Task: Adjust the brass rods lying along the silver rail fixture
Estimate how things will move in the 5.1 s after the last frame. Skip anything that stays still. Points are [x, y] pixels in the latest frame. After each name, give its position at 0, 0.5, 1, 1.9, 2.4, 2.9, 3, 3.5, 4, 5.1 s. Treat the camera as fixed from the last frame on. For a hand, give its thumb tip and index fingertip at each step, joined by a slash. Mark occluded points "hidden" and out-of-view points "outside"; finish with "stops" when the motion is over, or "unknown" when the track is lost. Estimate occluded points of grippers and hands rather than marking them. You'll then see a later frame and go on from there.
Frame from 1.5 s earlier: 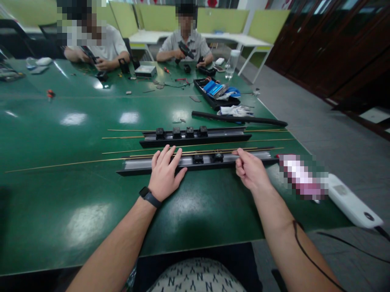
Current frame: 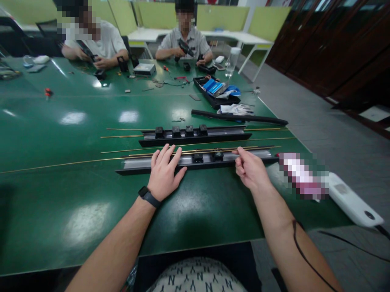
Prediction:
right hand: [237, 145]/[234, 152] [236, 145]/[232, 152] [234, 146]/[231, 152] [236, 146]/[232, 152] [236, 145]/[229, 154] [233, 147]/[227, 160] stops

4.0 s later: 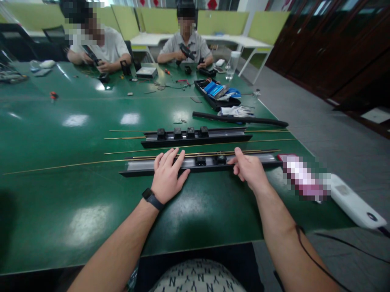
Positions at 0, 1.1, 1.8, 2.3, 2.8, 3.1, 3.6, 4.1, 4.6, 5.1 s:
right hand: [236, 148]/[229, 163] [235, 149]/[229, 164] [234, 148]/[231, 158] [266, 140]/[257, 153] [346, 163]/[329, 163] [339, 162]/[325, 165] [336, 162]/[324, 165] unknown

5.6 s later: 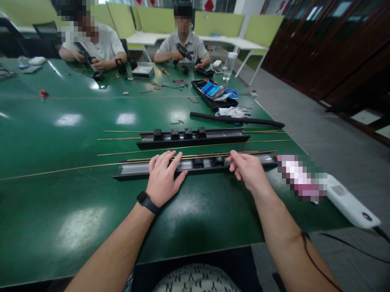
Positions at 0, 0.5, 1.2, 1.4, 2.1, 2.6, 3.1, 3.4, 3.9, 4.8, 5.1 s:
right hand: [230, 149]/[227, 160] [234, 152]/[232, 157] [237, 151]/[237, 156] [233, 152]/[231, 157] [232, 151]/[230, 157] [232, 151]/[230, 156] [234, 152]/[232, 156] [237, 151]/[236, 155] [240, 152]/[237, 155] [240, 152]/[237, 155] [233, 152]/[230, 157]

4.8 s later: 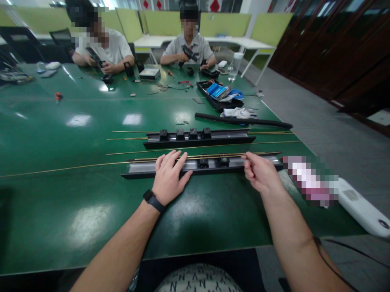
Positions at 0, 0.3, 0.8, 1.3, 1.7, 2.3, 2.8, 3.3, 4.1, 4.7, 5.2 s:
right hand: [246, 153]/[243, 157] [239, 153]/[235, 158] [246, 153]/[244, 156] [251, 151]/[252, 155] [251, 151]/[252, 155] [237, 152]/[235, 158] [237, 153]/[235, 158] [243, 153]/[241, 157] [253, 153]/[251, 155] stops

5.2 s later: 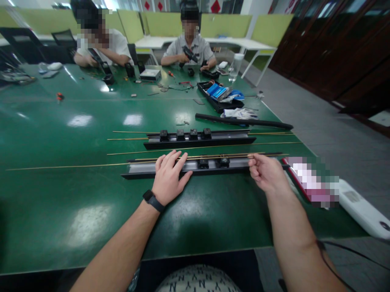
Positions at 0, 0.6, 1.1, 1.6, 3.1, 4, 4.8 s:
right hand: [253, 154]/[251, 155] [246, 153]/[244, 156] [248, 154]/[246, 157] [246, 153]/[245, 157] [240, 154]/[238, 158] [248, 150]/[247, 157] [246, 151]/[246, 157]

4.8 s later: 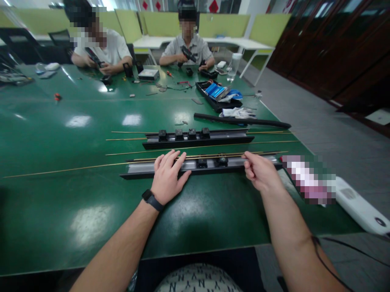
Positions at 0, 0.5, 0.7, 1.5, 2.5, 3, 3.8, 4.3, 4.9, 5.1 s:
right hand: [244, 150]/[244, 156] [244, 149]/[245, 157] [244, 149]/[244, 156] [242, 151]/[241, 156] [236, 151]/[234, 157] [240, 150]/[239, 157] [254, 150]/[253, 155] [251, 150]/[250, 155] [238, 151]/[236, 157] [237, 151]/[234, 157]

